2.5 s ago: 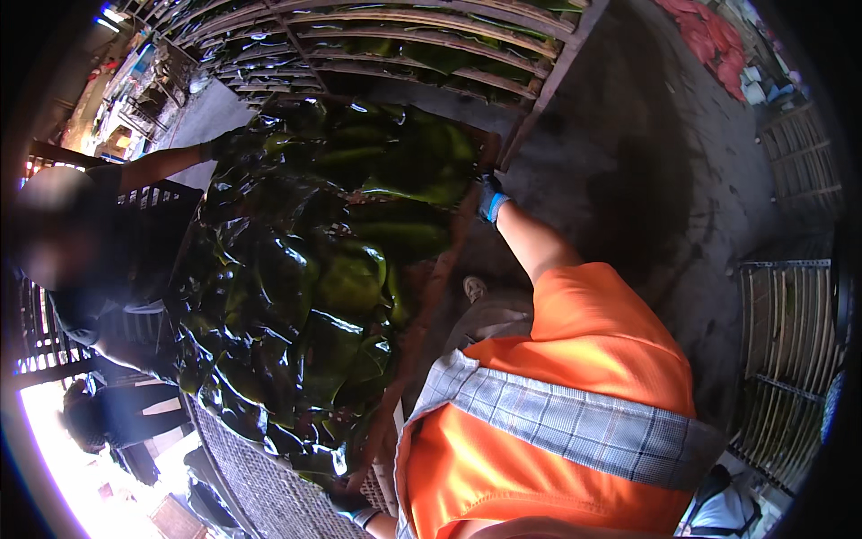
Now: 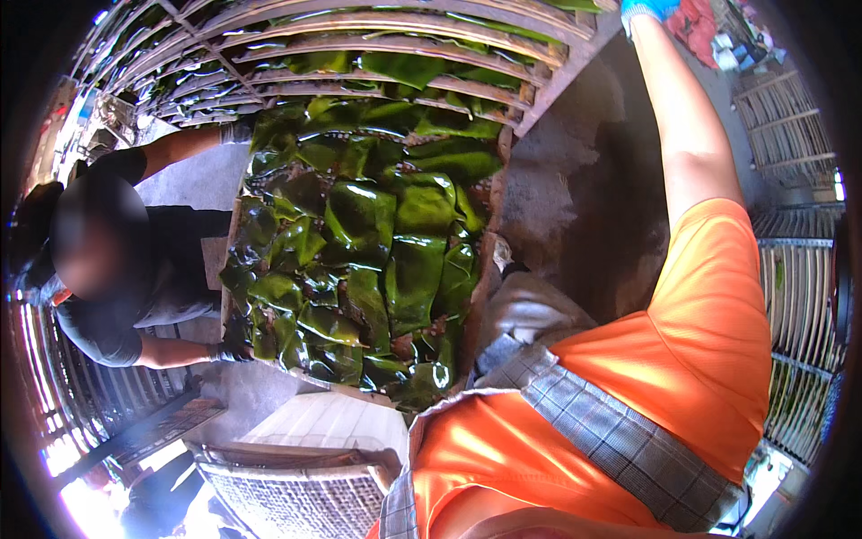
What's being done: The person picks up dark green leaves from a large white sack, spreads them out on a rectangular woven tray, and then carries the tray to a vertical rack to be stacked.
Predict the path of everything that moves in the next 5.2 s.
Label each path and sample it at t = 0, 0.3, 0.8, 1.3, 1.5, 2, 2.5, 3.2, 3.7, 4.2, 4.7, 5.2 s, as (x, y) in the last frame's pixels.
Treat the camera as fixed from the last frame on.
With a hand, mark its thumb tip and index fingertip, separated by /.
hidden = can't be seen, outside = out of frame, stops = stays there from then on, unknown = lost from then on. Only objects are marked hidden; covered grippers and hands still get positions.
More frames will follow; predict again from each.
woven tray covered with leaves: (361, 245) (358, 255) (350, 302) (350, 261) (342, 275) (342, 275) (342, 275) hidden hidden hidden hidden hidden
left hand: (290, 344)/(288, 338) (363, 365)/(362, 356) (424, 382)/(431, 369) (481, 297)/(478, 277) (435, 317)/(455, 310) (363, 478)/(378, 470) (418, 489)/(415, 485) outside outside outside outside outside

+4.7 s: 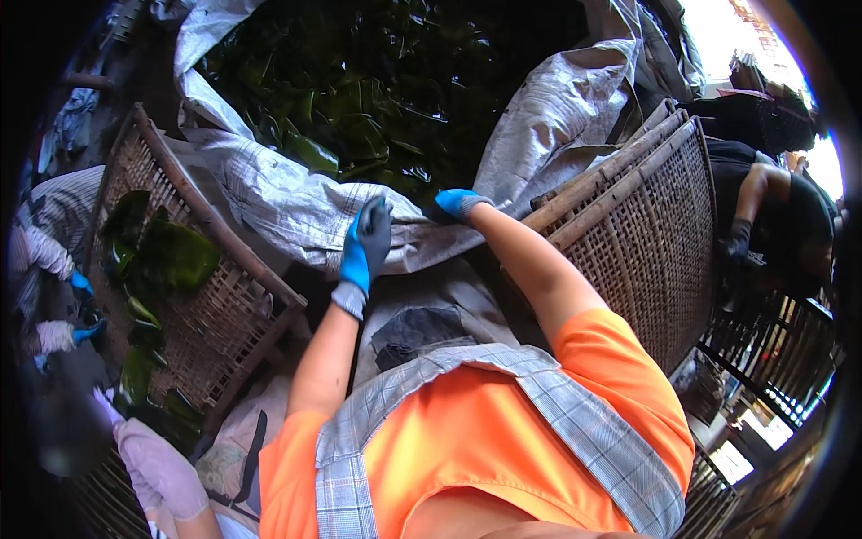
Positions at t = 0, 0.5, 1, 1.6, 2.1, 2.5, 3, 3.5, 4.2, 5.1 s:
bunch of wet dark green leaves: hidden hidden hidden hidden hidden hidden hidden hidden (429, 159) (466, 171)
left hand: (379, 214)/(384, 202) (469, 256)/(466, 253) (452, 218)/(445, 217) (405, 197)/(408, 199) (544, 211)/(543, 201) (580, 215)/(582, 199) (555, 200)/(553, 195) (546, 203)/(546, 202) (499, 179)/(499, 174) (427, 158)/(430, 149)
right hand: (430, 212)/(437, 214) (431, 121)/(429, 125) (537, 100)/(552, 100) (527, 137)/(535, 140) (509, 75)/(503, 85) (611, 109)/(623, 115) (620, 120)/(627, 127) (562, 68)/(557, 80) (463, 123)/(472, 133) (513, 129)/(507, 136)

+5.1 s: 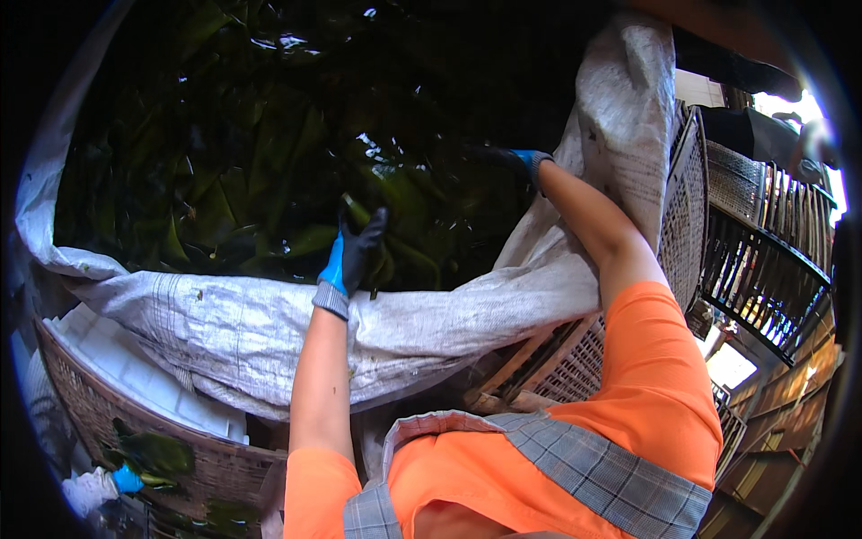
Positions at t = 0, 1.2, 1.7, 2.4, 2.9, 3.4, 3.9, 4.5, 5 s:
bunch of wet dark green leaves: (420, 209) (641, 293) (630, 337) (647, 323) stops
dark green leaf: hidden hidden hidden (663, 328) (688, 415) (634, 412) (627, 418) stops
dark green leaf: hidden hidden hidden hidden hidden hidden hidden (654, 344) (658, 417)
left hand: (370, 228)/(369, 207) (629, 416)/(649, 403) (620, 380)/(625, 361) (587, 386)/(607, 372) (668, 411)/(682, 404) (636, 401)/(635, 397) (627, 398)/(634, 390) (660, 321)/(657, 313) (633, 411)/(644, 404)
right hand: (471, 154)/(462, 157) (674, 357)/(674, 342) (617, 384)/(619, 378) (667, 316)/(675, 304) (679, 410)/(685, 405) (627, 420)/(632, 415) (617, 417)/(617, 413) (639, 413)/(642, 406) (650, 406)/(652, 399)

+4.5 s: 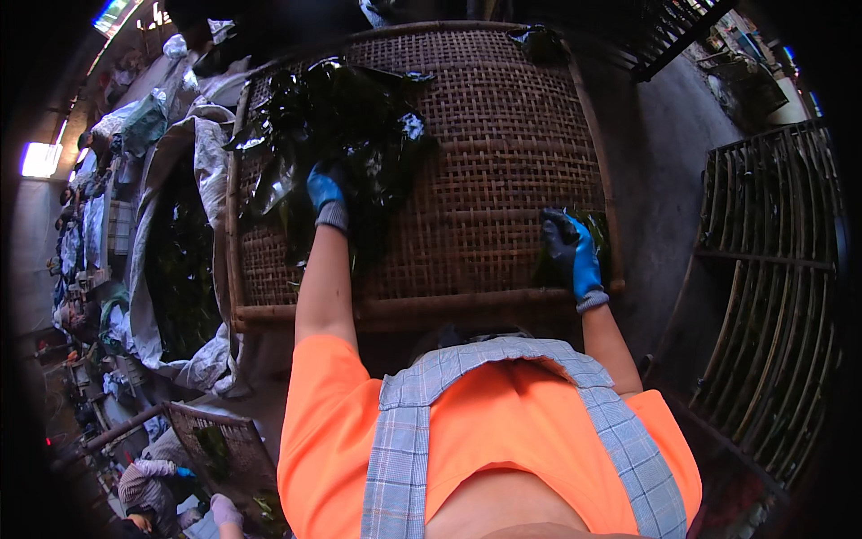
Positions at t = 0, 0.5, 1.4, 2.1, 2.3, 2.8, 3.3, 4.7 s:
dark green leaf: (343, 172) (441, 205) (593, 188) (575, 166) (578, 173) stops
dark green leaf: hidden hidden hidden hidden hidden hidden (337, 227) (474, 224)
left hand: (333, 156)/(342, 152) (460, 237)/(462, 213) (556, 170)/(562, 162) (532, 151)/(525, 140) (535, 158)/(526, 134) (413, 228)/(412, 210) (317, 237)/(318, 227) (479, 198)/(498, 189)
right hand: (550, 225)/(549, 212) (467, 204)/(451, 195) (605, 191)/(598, 176) (591, 178)/(591, 174) (599, 194)/(608, 190) (588, 206)/(588, 198) (496, 226)/(492, 217) (489, 190)/(482, 182)

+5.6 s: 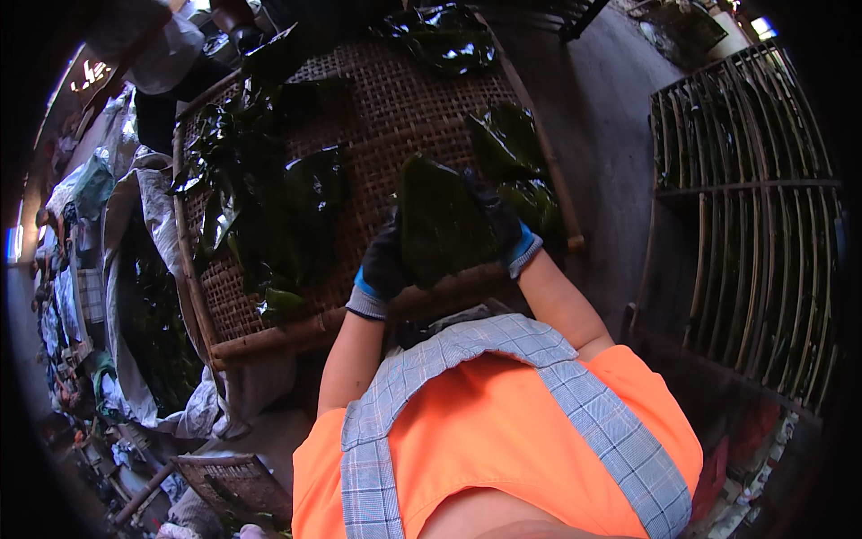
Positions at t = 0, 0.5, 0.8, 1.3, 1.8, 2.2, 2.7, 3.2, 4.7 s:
dark green leaf: (444, 218) (433, 237) (430, 246) stops
dark green leaf: hidden hidden hidden (219, 223) (297, 205) (328, 195) (464, 203) (433, 150) (443, 148)
left hand: (396, 218)/(417, 206) (381, 230)/(367, 219) (296, 232)/(266, 231) (233, 238)/(233, 223) (278, 242)/(302, 216) (360, 226)/(356, 202) (397, 215)/(396, 193) (396, 150)/(396, 144) (327, 206)/(340, 186)
right hand: (470, 184)/(443, 186) (478, 208)/(491, 211) (443, 216)/(448, 208) (285, 224)/(272, 206) (342, 189)/(318, 177) (444, 198)/(441, 176) (490, 179)/(478, 174) (459, 143)/(463, 129) (347, 228)/(326, 217)

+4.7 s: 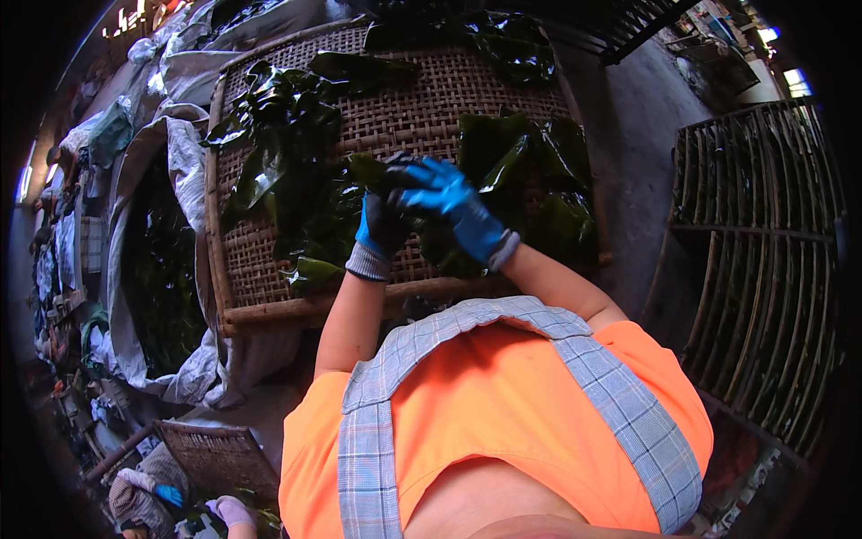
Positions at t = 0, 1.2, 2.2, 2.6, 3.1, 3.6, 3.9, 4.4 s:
dark green leaf: (380, 178) (486, 195) (419, 152) (413, 148) stops
dark green leaf: hidden hidden hidden (359, 189) (291, 212) (271, 213) (284, 181) (244, 172)
left hand: (395, 181)/(409, 164) (447, 219)/(453, 194) (361, 229)/(320, 216) (356, 214)/(346, 207) (257, 218)/(250, 211) (272, 234)/(252, 220) (252, 232)/(244, 223) (238, 231)/(222, 220)
right hand: (415, 206)/(397, 191) (502, 184)/(476, 164) (436, 163)/(431, 155) (393, 223)/(392, 203) (306, 198)/(332, 174) (265, 199)/(272, 181) (296, 138)/(287, 147) (257, 153)/(246, 138)

